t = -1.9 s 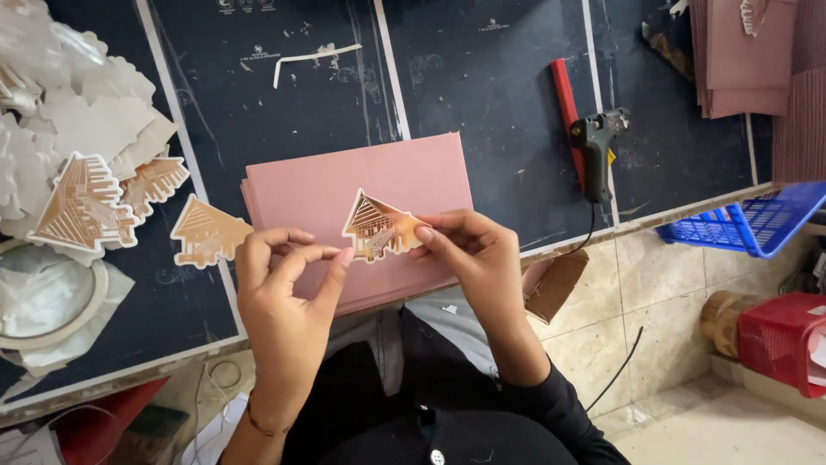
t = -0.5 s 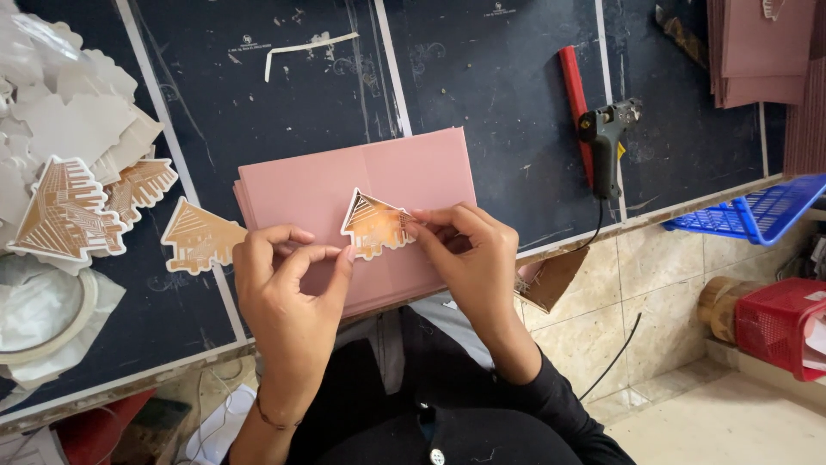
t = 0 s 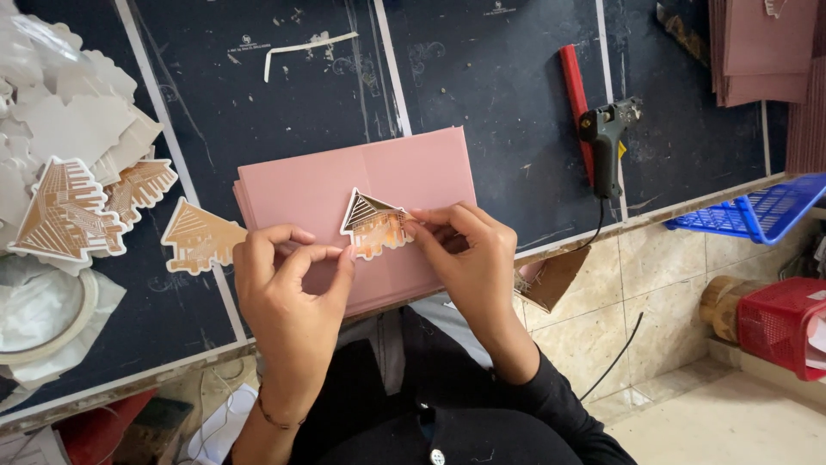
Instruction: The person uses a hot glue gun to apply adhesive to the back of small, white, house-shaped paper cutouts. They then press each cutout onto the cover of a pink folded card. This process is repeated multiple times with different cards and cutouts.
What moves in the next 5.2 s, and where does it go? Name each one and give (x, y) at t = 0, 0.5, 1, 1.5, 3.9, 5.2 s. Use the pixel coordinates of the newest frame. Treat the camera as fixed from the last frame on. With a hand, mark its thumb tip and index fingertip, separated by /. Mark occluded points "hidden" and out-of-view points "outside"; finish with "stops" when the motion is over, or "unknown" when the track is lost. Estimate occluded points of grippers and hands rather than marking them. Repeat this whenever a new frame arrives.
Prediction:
gold and white house cutout: (376, 225) (375, 224) (373, 225) hidden (391, 245) hidden
black hot glue gun: (605, 137) (605, 137) (605, 137) (605, 137) (604, 137) (656, 162)
pink folded card: hidden hidden hidden hidden outside (375, 235)
left hand: (348, 244)/(340, 254) (352, 244)/(340, 254) (351, 247)/(329, 253) (471, 205)/(444, 102) outside (216, 259)/(165, 251)
right hand: (408, 224)/(413, 217) (408, 224)/(411, 216) (408, 224)/(413, 218) (504, 195)/(512, 187) (581, 156)/(615, 142) (636, 177)/(646, 175)

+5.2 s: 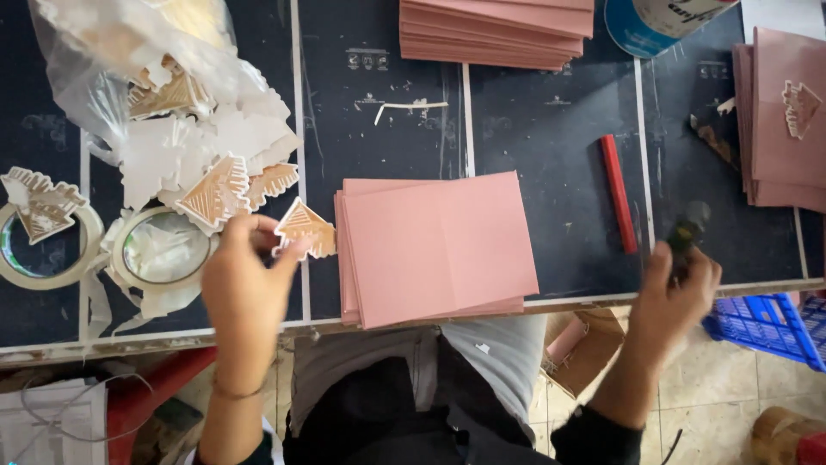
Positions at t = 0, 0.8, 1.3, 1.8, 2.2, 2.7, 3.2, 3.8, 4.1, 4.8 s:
gold and white house cutout: (303, 231) (436, 257) (474, 230) (450, 242) (455, 244) (453, 245) (454, 245) (444, 234) (439, 228) (444, 236)
gold and white house cutout: hidden (424, 265) (290, 225) stops
black hot glue gun: (685, 236) (525, 241) (541, 255) (537, 285) (531, 291) (527, 287) (526, 286) (508, 297) (498, 302) (518, 282)
left hand: (305, 245)/(273, 230) (397, 259)/(387, 264) (449, 282)/(450, 247) (417, 256)/(414, 246) (427, 260)/(418, 255) (429, 262)/(420, 255) (431, 263)/(422, 256) (414, 255)/(404, 244) (409, 247)/(398, 239) (414, 254)/(405, 244)
right hand: (666, 247)/(676, 248) (462, 266)/(491, 259) (479, 261)/(506, 263) (506, 298)/(498, 290) (496, 295)/(504, 292) (496, 289)/(508, 298) (495, 289)/(512, 302) (476, 301)/(507, 316) (469, 305)/(502, 321) (488, 282)/(522, 309)

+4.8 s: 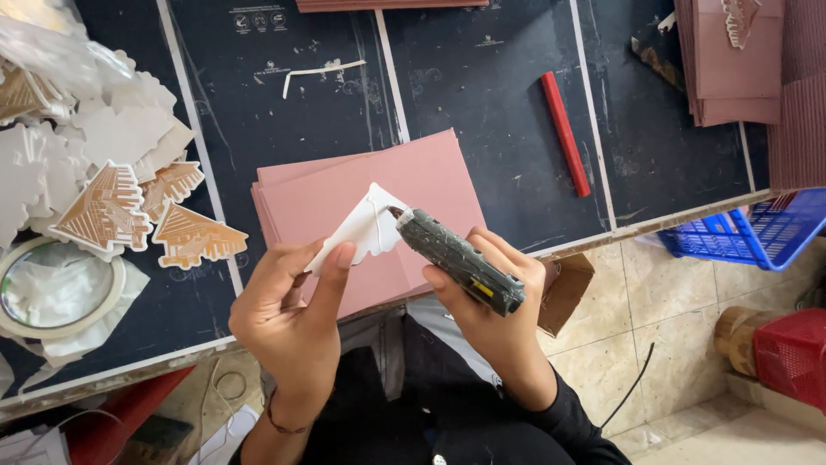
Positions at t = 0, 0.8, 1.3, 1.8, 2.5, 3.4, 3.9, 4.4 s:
gold and white house cutout: (365, 226) (356, 214) (366, 220) (365, 219) (350, 209) (387, 205) (435, 170) (389, 233)
black hot glue gun: (460, 260) (449, 275) (461, 262) (457, 261) (575, 177) (586, 143) stops
left hand: (343, 248)/(331, 238) (332, 241)/(320, 236) (342, 244)/(330, 235) (343, 243)/(328, 235) (322, 235)/(317, 225) (375, 248)/(367, 262) (401, 277)/(369, 230) (355, 253)/(345, 252)
right hand: (427, 266)/(471, 286) (421, 282)/(468, 302) (429, 271)/(479, 287) (427, 268)/(480, 286) (542, 192)/(566, 196) (391, 274)/(406, 242) (477, 194)/(472, 206) (430, 241)/(430, 229)

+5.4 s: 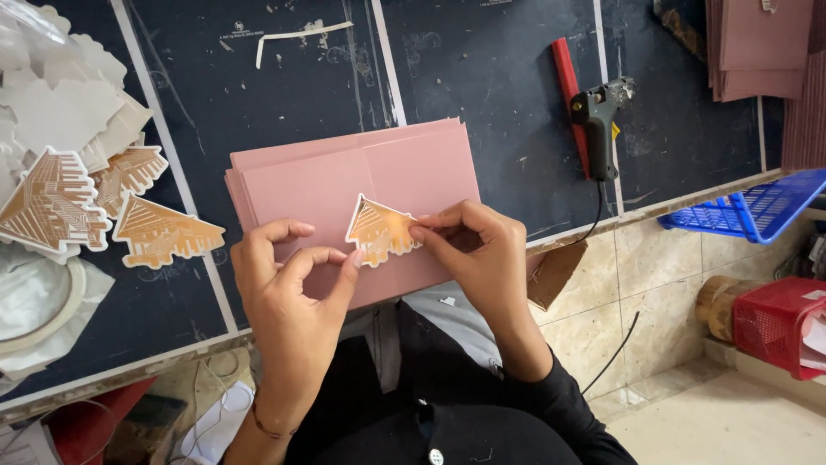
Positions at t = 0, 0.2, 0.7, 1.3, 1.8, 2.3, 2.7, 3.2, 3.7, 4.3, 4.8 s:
black hot glue gun: (599, 118) (599, 118) (599, 118) (599, 118) (599, 118) (599, 118) (599, 118) (599, 118) (607, 131) (610, 133) (645, 135)
left hand: (358, 249)/(344, 262) (359, 251)/(346, 262) (359, 249)/(346, 261) (354, 250)/(346, 260) (359, 247)/(346, 261) (340, 233)/(270, 185) (461, 204)/(432, 108) (456, 199)/(444, 112) (311, 112)/(305, 67) outside unknown
right hand: (412, 230)/(424, 228) (412, 230)/(423, 228) (410, 228)/(421, 227) (409, 227)/(421, 228) (409, 227)/(422, 229) (445, 212)/(461, 184) (533, 193)/(529, 181) (606, 184)/(604, 174) (590, 168)/(630, 139) (596, 158)/(617, 141) (631, 160)/(645, 144)

